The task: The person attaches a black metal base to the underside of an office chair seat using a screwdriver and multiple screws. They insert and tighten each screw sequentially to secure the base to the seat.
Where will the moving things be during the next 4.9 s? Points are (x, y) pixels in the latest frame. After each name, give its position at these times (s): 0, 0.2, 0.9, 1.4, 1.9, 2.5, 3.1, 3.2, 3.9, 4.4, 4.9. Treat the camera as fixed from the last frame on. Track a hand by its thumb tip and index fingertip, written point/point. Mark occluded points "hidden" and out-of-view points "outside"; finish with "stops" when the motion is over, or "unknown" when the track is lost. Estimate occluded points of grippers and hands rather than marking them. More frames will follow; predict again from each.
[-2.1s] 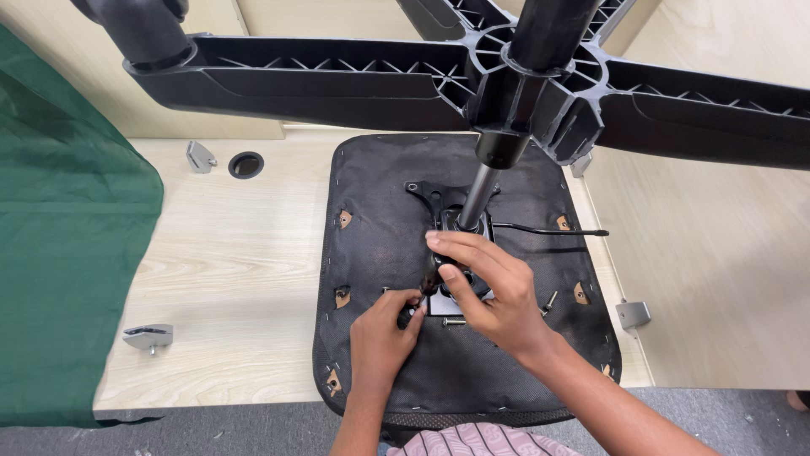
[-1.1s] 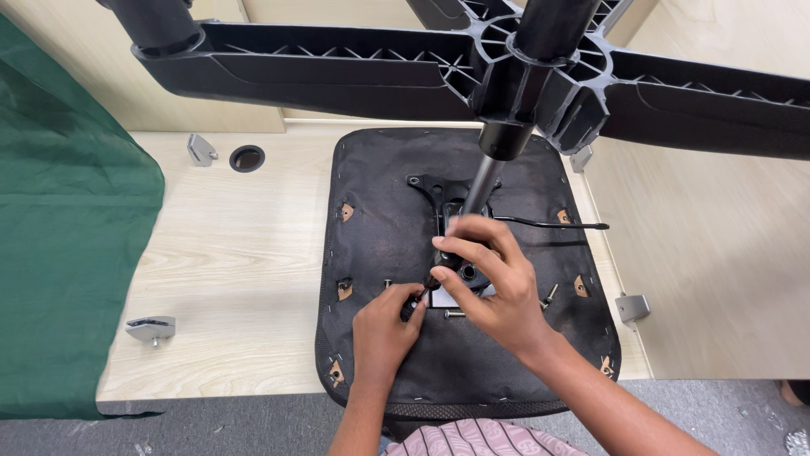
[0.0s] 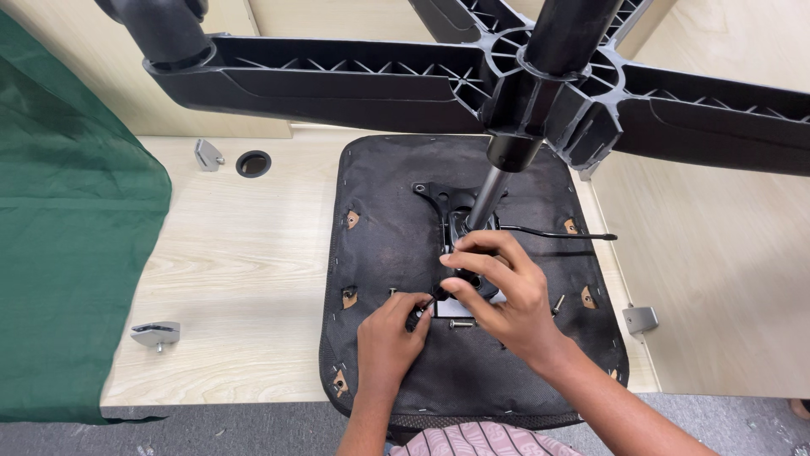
black-handled screwdriver: (445, 286) (441, 287) (440, 285) (440, 289) (442, 287) (445, 290) (448, 288) (451, 286) (439, 271) (510, 252) (510, 265)
left hand: (430, 310)/(425, 299) (429, 310)/(424, 299) (429, 308)/(424, 298) (431, 307)/(425, 298) (430, 310)/(425, 298) (430, 310)/(425, 299) (430, 310)/(427, 299) (429, 310)/(426, 298) (425, 316)/(415, 296) (417, 356)/(404, 332) (432, 342)/(427, 336)
right hand: (445, 281)/(446, 257) (450, 280)/(443, 258) (460, 278)/(450, 257) (447, 285)/(448, 262) (445, 282)/(448, 257) (452, 281)/(458, 252) (466, 283)/(445, 259) (471, 288)/(450, 256) (431, 266)/(432, 239) (522, 233)/(528, 205) (528, 246)/(534, 218)

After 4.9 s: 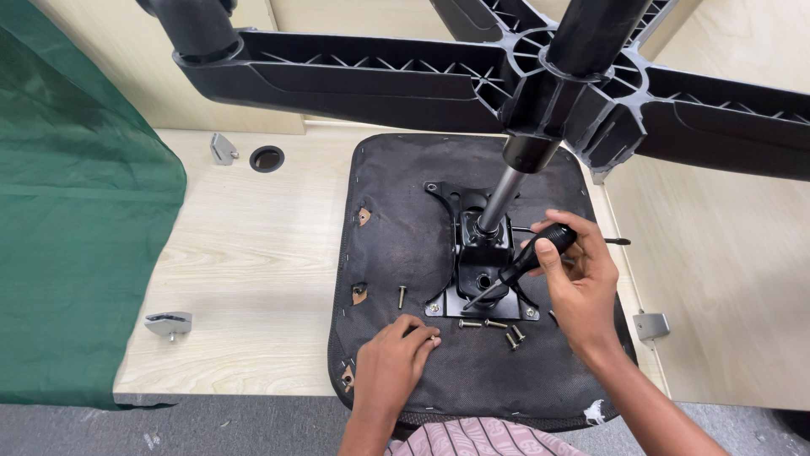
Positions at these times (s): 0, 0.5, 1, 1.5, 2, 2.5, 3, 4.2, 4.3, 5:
silver screw: (434, 338) (432, 260) (430, 196) (435, 183) (439, 182) (434, 182) (433, 181) hidden hidden hidden
left hand: (440, 338)/(435, 332) (448, 243)/(439, 249) (432, 198)/(430, 191) (430, 176)/(427, 178) (436, 177)/(436, 177) (431, 175)/(430, 172) (434, 169)/(427, 165) (439, 182)/(427, 178) (437, 181)/(431, 180) (431, 176)/(433, 178)
right hand: (541, 245)/(548, 218) (494, 237)/(481, 221) (477, 246)/(463, 246) (480, 229)/(469, 224) (480, 230)/(468, 225) (481, 231)/(468, 227) (486, 230)/(472, 224) (479, 231)/(464, 227) stops

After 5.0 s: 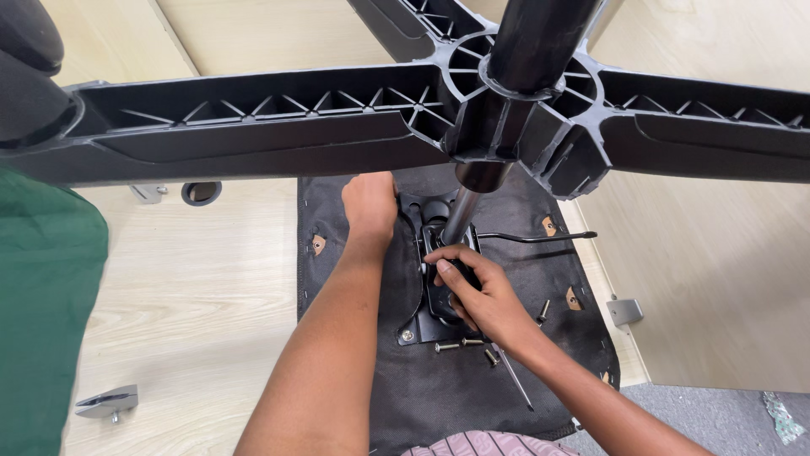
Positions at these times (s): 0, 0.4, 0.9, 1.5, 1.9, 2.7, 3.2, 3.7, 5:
black-handled screwdriver: (477, 289) (479, 289) (479, 289) (478, 291) (479, 291) (414, 274) (335, 184) (341, 183) (379, 172)
left hand: (386, 191)/(389, 193) (392, 196)/(378, 197) (396, 183)/(380, 187) (386, 186)/(380, 190) (391, 190)/(392, 190) (421, 287)/(401, 253) (347, 179)/(334, 170) (354, 178)/(344, 175) (396, 152)/(398, 164)
right hand: (442, 266)/(427, 259) (443, 265)/(429, 261) (443, 267)/(429, 260) (442, 268)/(427, 265) (443, 268)/(427, 263) (392, 294)/(403, 250) (452, 306)/(449, 284) (443, 311)/(442, 295) (447, 310)/(443, 296)

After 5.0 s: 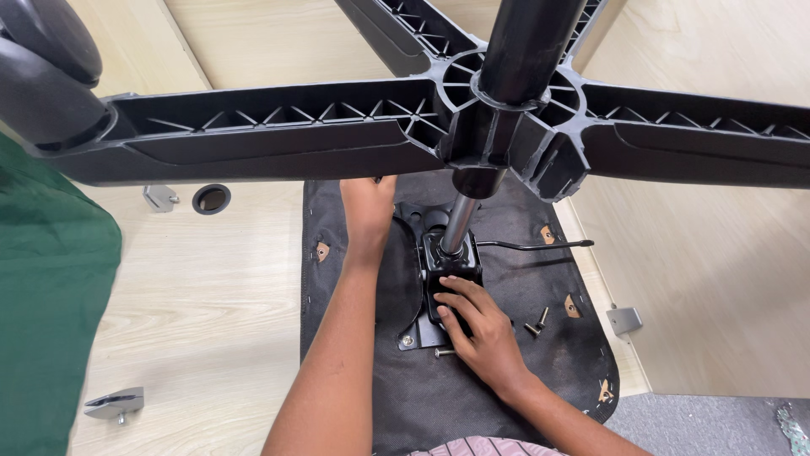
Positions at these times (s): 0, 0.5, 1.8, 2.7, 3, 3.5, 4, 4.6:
left hand: (394, 161)/(397, 173) (387, 158)/(387, 159) (383, 164)/(389, 174) (374, 166)/(378, 184) (382, 159)/(369, 165) (381, 163)/(385, 178) (377, 158)/(381, 165) (377, 157)/(384, 159)

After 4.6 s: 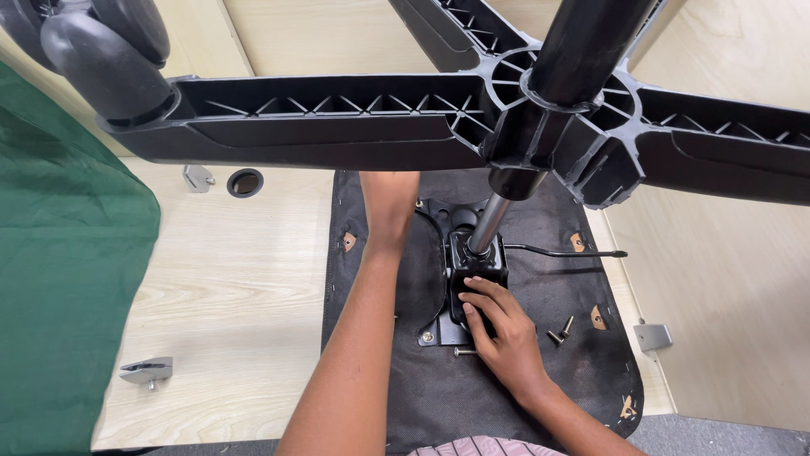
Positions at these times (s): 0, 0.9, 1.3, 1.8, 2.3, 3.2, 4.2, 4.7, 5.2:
left hand: (410, 151)/(417, 154) (413, 155)/(419, 160) (413, 154)/(416, 177) (420, 152)/(421, 164) (418, 154)/(422, 168) (419, 149)/(421, 166) (422, 154)/(425, 166) (420, 152)/(422, 170) (420, 149)/(421, 161)

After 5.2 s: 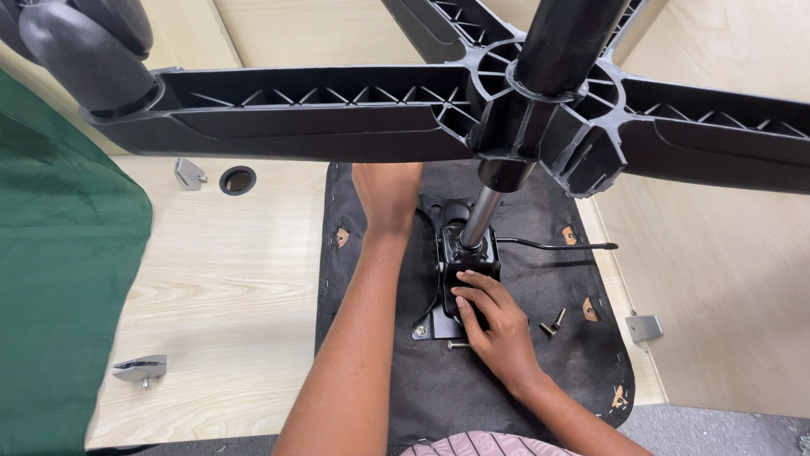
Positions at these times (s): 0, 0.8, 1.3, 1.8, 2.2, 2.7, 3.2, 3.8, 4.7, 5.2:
black-handled screwdriver: hidden hidden hidden hidden hidden hidden hidden (390, 288) (415, 289) (415, 289)
silver screw: (559, 318) (559, 318) (559, 318) (559, 318) (559, 318) (559, 318) (559, 318) (559, 318) (552, 309) (548, 304)
left hand: (413, 144)/(415, 156) (420, 145)/(419, 152) (416, 146)/(420, 160) (410, 151)/(413, 173) (405, 162)/(408, 180) (414, 148)/(413, 163) (394, 162)/(398, 181) (381, 220)/(376, 218) (404, 274)/(402, 259) (400, 276)/(402, 262)
right hand: (461, 302)/(458, 291) (461, 302)/(458, 290) (461, 303)/(458, 291) (462, 303)/(458, 291) (462, 302)/(458, 291) (462, 303)/(458, 292) (460, 304)/(457, 292) (476, 293)/(470, 286) (550, 323)/(548, 307) (559, 331)/(558, 305)

